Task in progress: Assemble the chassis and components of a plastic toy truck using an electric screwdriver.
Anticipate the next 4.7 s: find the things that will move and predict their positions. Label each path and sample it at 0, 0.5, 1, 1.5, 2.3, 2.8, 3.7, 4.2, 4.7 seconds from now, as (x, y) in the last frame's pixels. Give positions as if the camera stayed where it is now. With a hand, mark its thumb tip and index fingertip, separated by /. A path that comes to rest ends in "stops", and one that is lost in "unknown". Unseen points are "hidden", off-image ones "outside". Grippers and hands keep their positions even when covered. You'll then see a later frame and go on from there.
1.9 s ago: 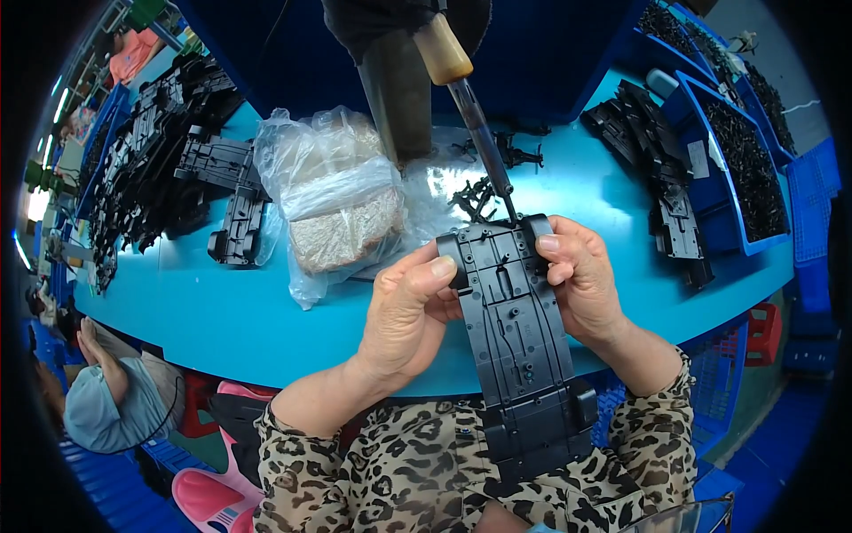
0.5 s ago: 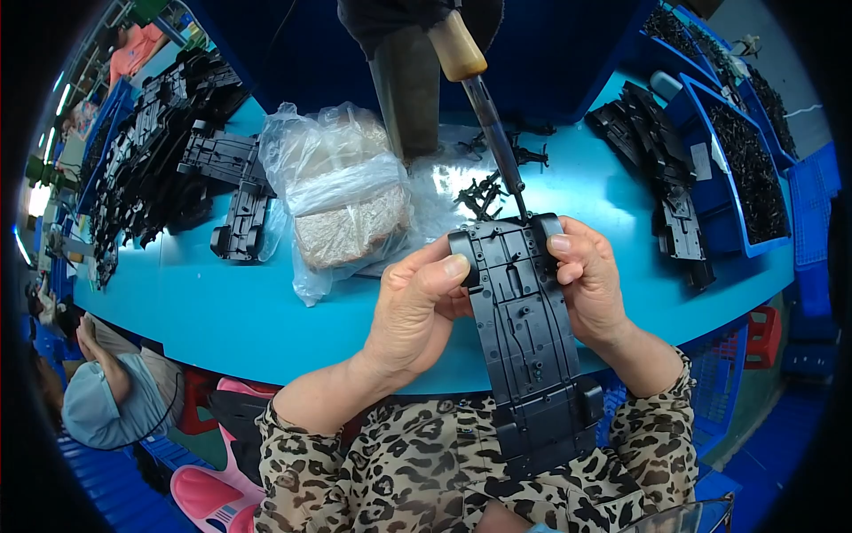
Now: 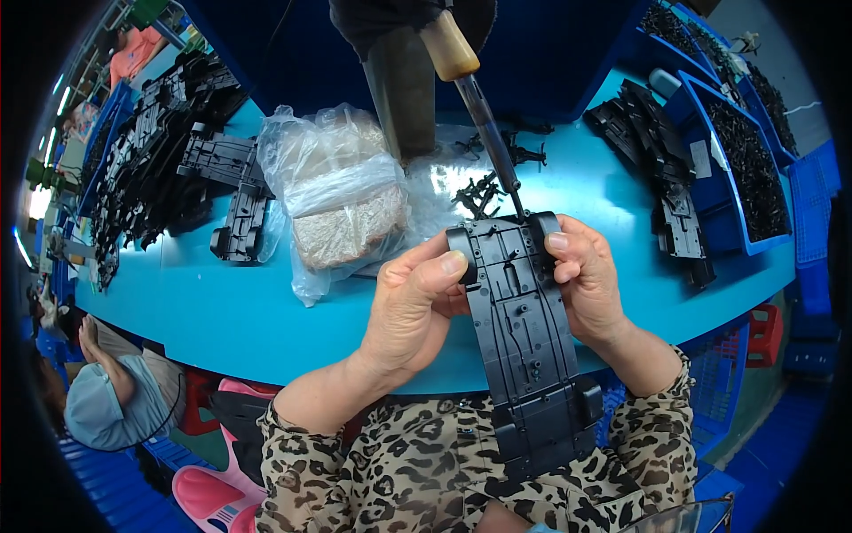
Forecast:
black plastic toy truck chassis: (527, 338) (523, 337) (511, 325) (505, 313) (499, 298) stops
left hand: (459, 250)/(487, 235) (461, 253)/(484, 233) (451, 240)/(468, 224) (436, 217)/(458, 221) (422, 206)/(440, 202) (430, 200)/(440, 204) (438, 205)/(451, 208) (429, 202)/(441, 207) (425, 208)/(443, 205)
right hand: (549, 234)/(536, 239) (557, 238)/(540, 235) (545, 222)/(533, 233) (545, 215)/(560, 233) (538, 196)/(556, 219) (537, 195)/(550, 214) (541, 193)/(554, 215) (537, 193)/(549, 213) (539, 193)/(543, 211)

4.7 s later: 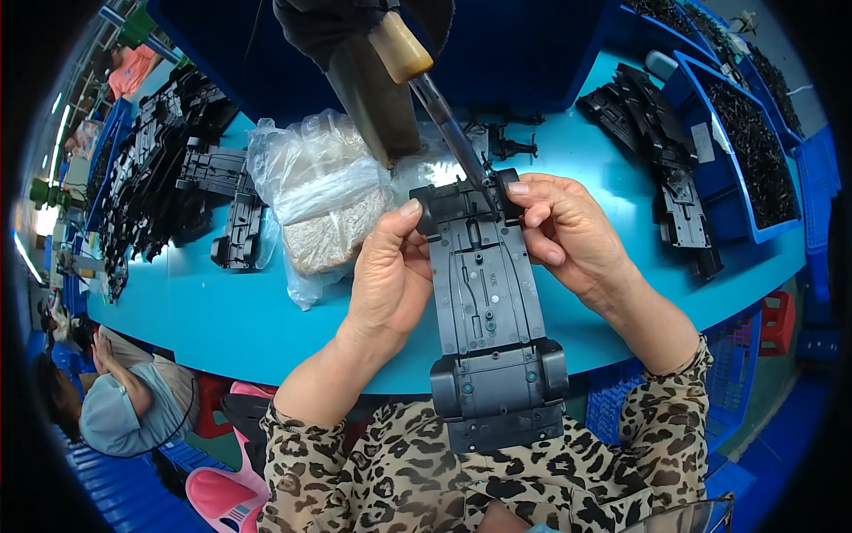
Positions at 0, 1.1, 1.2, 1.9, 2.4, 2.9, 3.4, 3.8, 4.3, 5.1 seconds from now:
black plastic toy truck chassis: (487, 298) (485, 299) (486, 299) (488, 299) (490, 301) (490, 302) (509, 297) (549, 303) (561, 320) (561, 322)
left hand: (407, 210)/(425, 205) (408, 206)/(422, 210) (407, 206)/(422, 210) (411, 208)/(430, 207) (414, 209)/(433, 208) (411, 209)/(431, 210) (430, 221)/(449, 220) (476, 235)/(491, 238) (474, 241)/(505, 236) (471, 237)/(505, 238)
right hand: (520, 188)/(526, 207) (516, 189)/(529, 207) (516, 189)/(528, 208) (520, 188)/(532, 206) (522, 189)/(536, 211) (524, 192)/(524, 202) (529, 195)/(531, 208) (562, 200)/(556, 215) (577, 203)/(581, 222) (579, 204)/(583, 227)

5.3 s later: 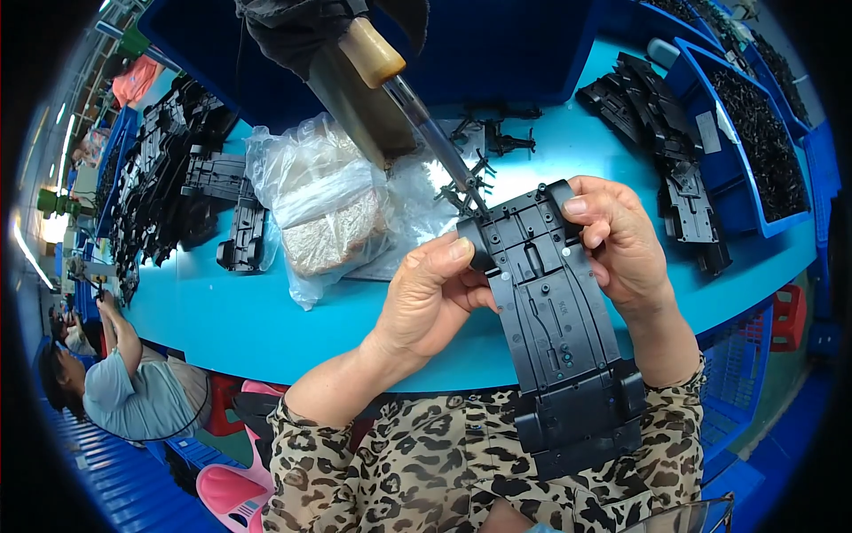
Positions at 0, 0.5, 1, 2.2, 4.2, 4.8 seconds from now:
black plastic toy truck chassis: (556, 322) (558, 321) (560, 320) (546, 298) (538, 281) (540, 284)
right hand: (574, 200)/(576, 222) (575, 200)/(577, 222) (577, 200)/(577, 220) (557, 193)/(562, 206) (556, 162)/(564, 185) (557, 163)/(568, 188)

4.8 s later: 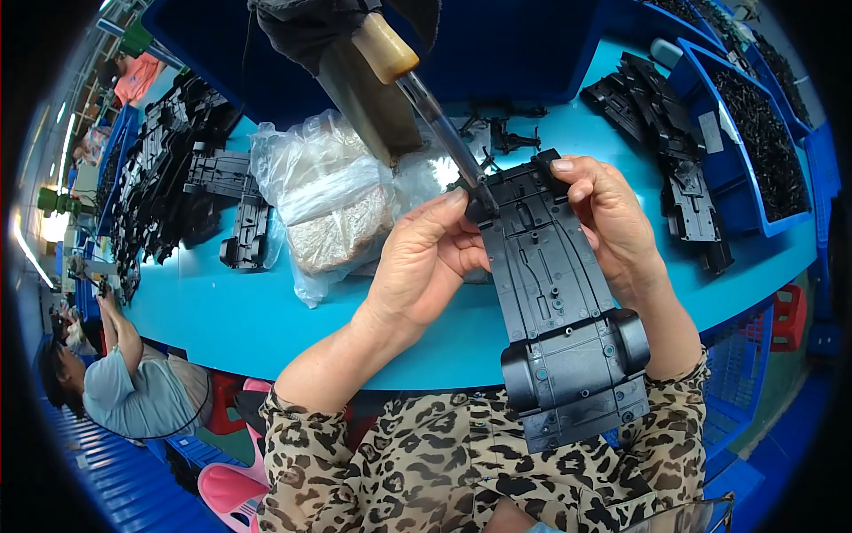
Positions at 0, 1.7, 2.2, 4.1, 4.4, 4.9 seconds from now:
left hand: (452, 193)/(485, 200) (459, 193)/(491, 196) (454, 195)/(490, 201) (227, 257)/(245, 247) (363, 274)/(389, 281) (438, 290)/(459, 301)
right hand: (565, 161)/(576, 187) (567, 165)/(578, 192) (561, 164)/(565, 183) (548, 202)/(550, 190) (667, 138)/(694, 121) (664, 127)/(674, 128)

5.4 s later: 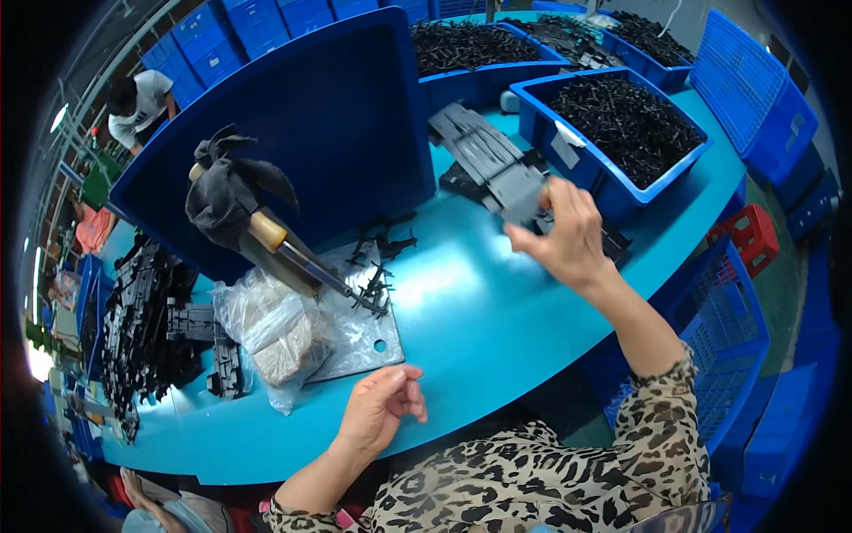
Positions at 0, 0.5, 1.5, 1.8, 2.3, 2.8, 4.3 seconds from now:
black plastic toy truck chassis: (490, 160) (465, 328) (429, 383) (438, 386) (436, 391) (440, 392) (440, 399)
small black plastic axle piece: (398, 245) (398, 245) (424, 242) (416, 299) (408, 348) stops
left hand: (400, 373)/(420, 376) (414, 335)/(427, 325) (394, 357)/(398, 337) (405, 356)/(409, 338) (410, 357)/(410, 342) (418, 360)/(416, 343) (426, 373)/(419, 344)
right hand: (522, 230)/(550, 208) (530, 390)/(551, 349) (443, 245)/(440, 236) (447, 297)/(434, 287) (434, 345)/(421, 335) (439, 342)/(421, 336) (429, 358)/(414, 336)

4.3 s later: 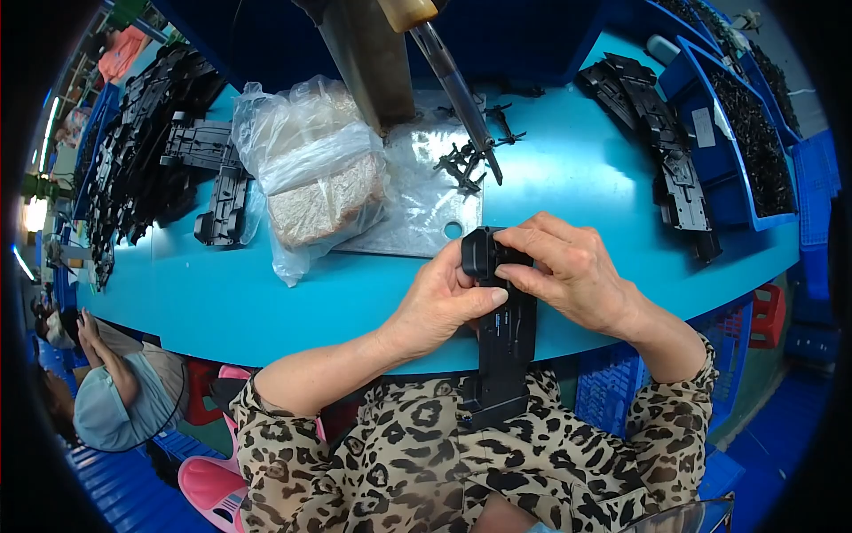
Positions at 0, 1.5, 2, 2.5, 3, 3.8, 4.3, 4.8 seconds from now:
black plastic toy truck chassis: (505, 328) (502, 329) (502, 326) (500, 329) (500, 328) (497, 328) (509, 323) (555, 328)
left hand: (503, 289)/(497, 247) (492, 272)/(495, 258) (494, 272)/(494, 263) (491, 270)/(497, 260) (489, 268)/(493, 260) (486, 267)/(492, 256) (503, 263)/(511, 250) (546, 267)/(552, 249)
right hand: (515, 272)/(508, 238) (522, 275)/(510, 240) (540, 278)/(532, 247) (538, 276)/(531, 243) (538, 276)/(530, 244) (534, 276)/(531, 253) (492, 341)/(524, 248) (554, 265)/(550, 238)

